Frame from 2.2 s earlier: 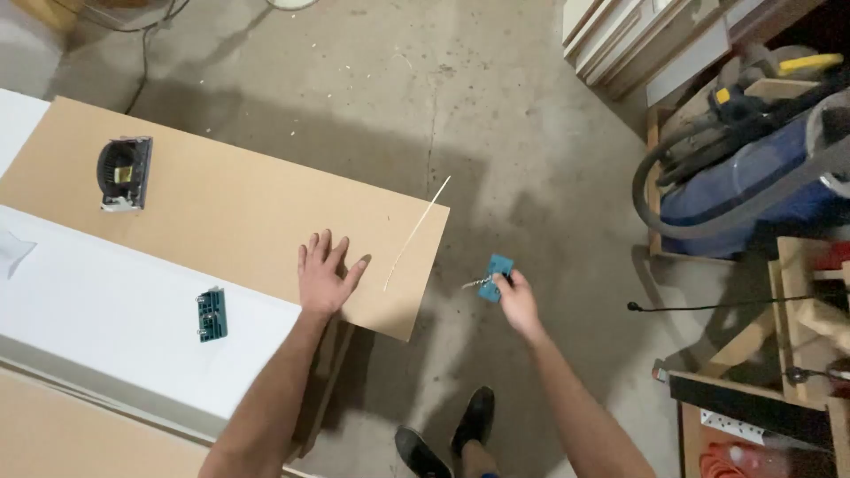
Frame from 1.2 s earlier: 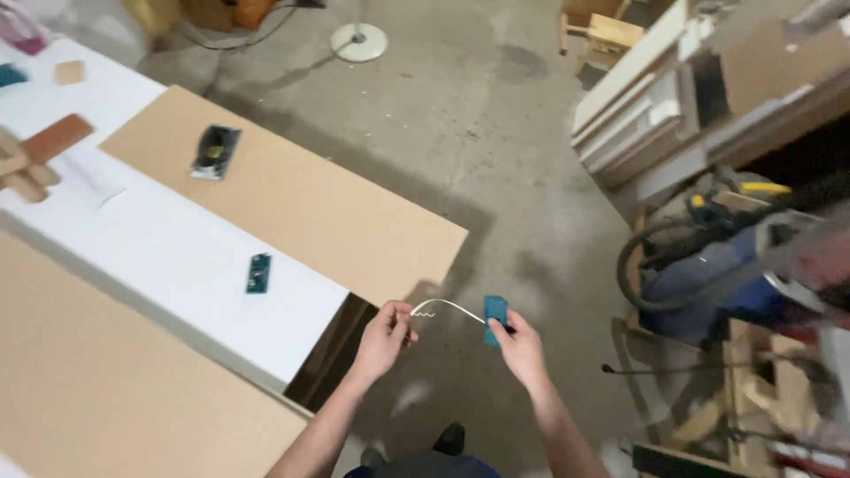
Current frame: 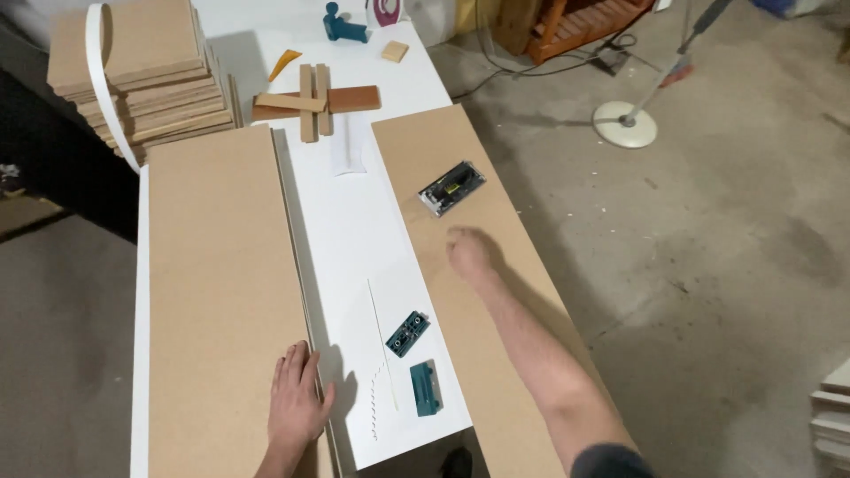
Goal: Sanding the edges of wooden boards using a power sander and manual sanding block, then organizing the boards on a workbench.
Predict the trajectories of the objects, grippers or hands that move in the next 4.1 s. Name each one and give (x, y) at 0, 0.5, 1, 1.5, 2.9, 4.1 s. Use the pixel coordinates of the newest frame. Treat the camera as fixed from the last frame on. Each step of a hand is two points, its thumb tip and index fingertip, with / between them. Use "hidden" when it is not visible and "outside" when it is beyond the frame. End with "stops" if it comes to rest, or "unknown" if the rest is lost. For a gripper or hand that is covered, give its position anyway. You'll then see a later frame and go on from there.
black hand sanding block: (452, 189) (458, 169) (614, 400) outside outside outside
left hand: (332, 382)/(315, 352) (331, 383)/(314, 354) (334, 384)/(312, 352) (528, 425)/(529, 388) (556, 417)/(553, 375) (551, 412)/(550, 371)
right hand: (454, 243)/(448, 235) (471, 178)/(476, 161) (637, 403)/(610, 383) outside outside outside

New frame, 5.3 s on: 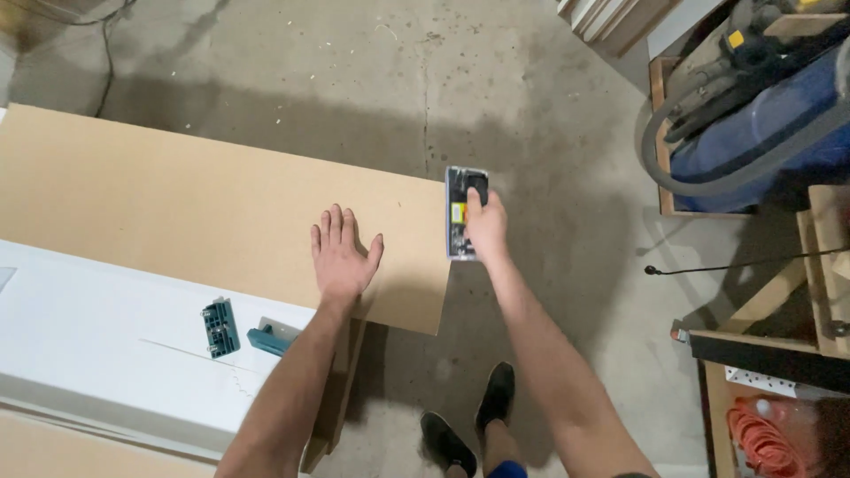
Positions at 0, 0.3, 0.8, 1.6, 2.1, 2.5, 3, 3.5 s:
black hand sanding block: (466, 214) (451, 281) (455, 256) (438, 317) (447, 263) (445, 290) (454, 226) (435, 285)
right hand: (472, 190)/(472, 208) (453, 263)/(456, 276) (454, 236)/(469, 244) (427, 302)/(431, 314) (447, 245)/(453, 255) (447, 264)/(446, 277) (460, 211)/(459, 226) (433, 270)/(438, 284)

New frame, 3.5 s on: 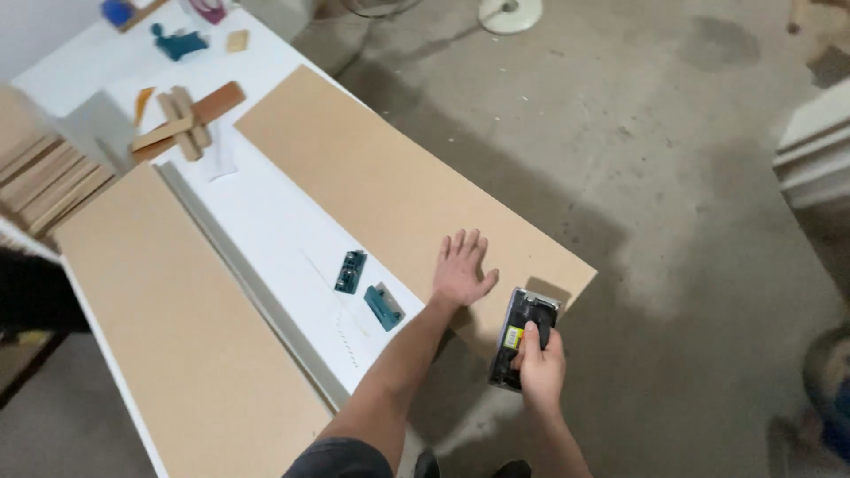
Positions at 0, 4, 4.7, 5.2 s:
black hand sanding block: (525, 340) (448, 255) stops
yellow scraper: (142, 105) (322, 22) (574, 129) (653, 219)
left hand: (496, 271)/(484, 238) (466, 207)/(470, 210) (590, 298)/(606, 301) (579, 299)/(581, 305)
right hand: (531, 327)/(527, 341) (337, 80)/(333, 87) (558, 161)/(538, 173) (643, 239)/(608, 243)

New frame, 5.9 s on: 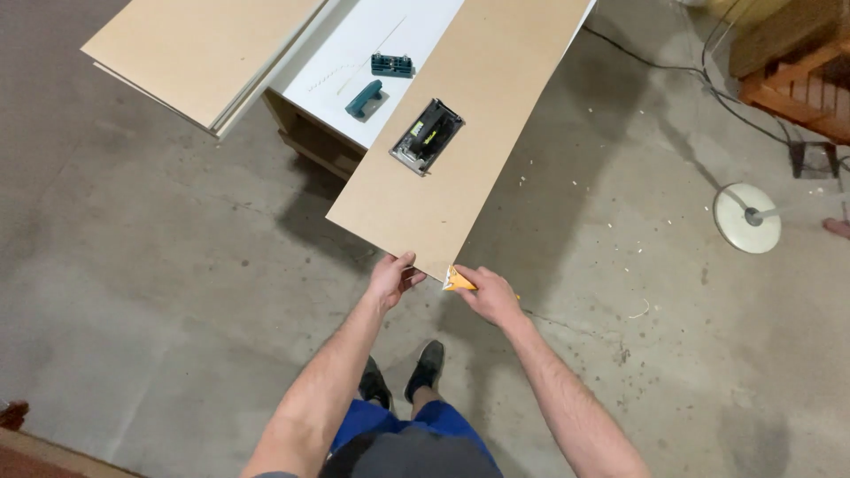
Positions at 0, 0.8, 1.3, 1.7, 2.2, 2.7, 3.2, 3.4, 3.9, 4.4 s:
yellow scraper: (462, 281) (426, 263) (379, 242) (354, 226) (344, 220) (345, 222) (340, 218) (334, 217) (407, 254) (462, 272)
left hand: (414, 252)/(413, 252) (380, 243)/(379, 248) (330, 209)/(334, 216) (329, 210)/(334, 216) (329, 209)/(337, 215) (334, 213)/(343, 218) (324, 203)/(335, 214) (319, 203)/(327, 212) (305, 192)/(290, 201) (338, 213)/(334, 216)
right hand: (457, 292)/(454, 269) (422, 273)/(422, 250) (372, 249)/(377, 227) (344, 230)/(353, 210) (334, 224)/(346, 204) (333, 222)/(347, 205) (329, 222)/(342, 200) (323, 224)/(336, 202) (392, 255)/(410, 239) (451, 281)/(453, 258)

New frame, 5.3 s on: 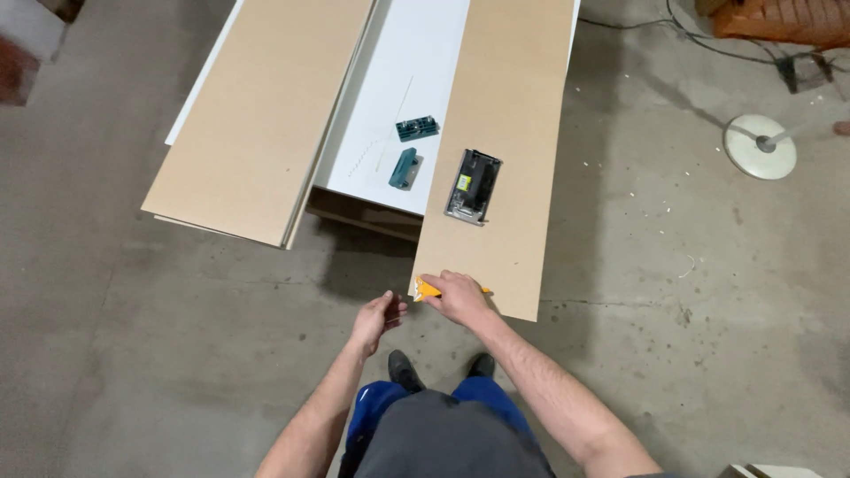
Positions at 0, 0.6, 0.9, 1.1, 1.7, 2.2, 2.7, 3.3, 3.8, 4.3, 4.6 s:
black hand sanding block: (473, 186) (473, 186) (473, 186) (469, 185) (428, 300) (504, 313) (457, 300) (436, 294) (492, 316) (497, 305) (412, 290)
yellow scraper: (430, 289) (430, 147) (478, 97) (468, 100) stops
left hand: (391, 291)/(401, 298) (386, 263)/(378, 283) (395, 248)/(386, 259) (402, 234)/(393, 239) (482, 228)/(497, 204) (475, 234)/(491, 207) (477, 234)/(494, 207) stops
right hand: (424, 301)/(420, 277) (428, 158)/(434, 146) (460, 103)/(476, 97) (462, 145)/(494, 138) (439, 294)/(454, 304) (516, 305)/(526, 315) (471, 294)/(482, 304) (452, 299)/(462, 307) (508, 331)/(508, 327) (514, 299)/(523, 310) (437, 286)/(450, 299)

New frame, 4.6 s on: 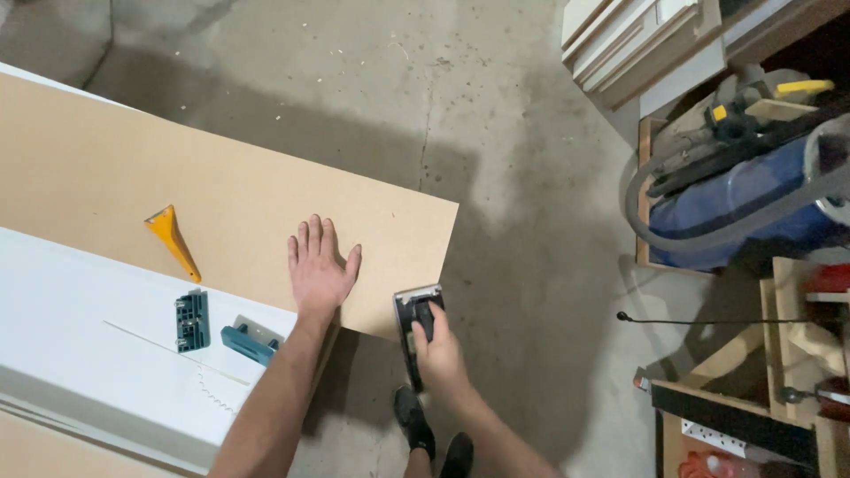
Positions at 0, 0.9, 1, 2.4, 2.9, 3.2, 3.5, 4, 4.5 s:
black hand sanding block: (420, 335) (424, 334) (445, 235) (465, 218) (454, 224) (437, 264) (501, 175) (635, 255) (605, 191)
left hand: (361, 247)/(328, 223) (357, 248)/(325, 222) (361, 250)/(328, 226) (363, 250)/(330, 225) (363, 250)/(330, 226) (362, 248)/(329, 224) (363, 249)/(330, 224) (486, 228)/(452, 193) (442, 397)/(429, 391)
right hand: (421, 307)/(435, 291) (425, 304)/(438, 289) (442, 218)/(455, 210) (480, 213)/(477, 208) (445, 211)/(456, 204) (431, 237)/(445, 229) (506, 156)/(516, 150) (638, 231)/(637, 224) (595, 176)/(588, 170)

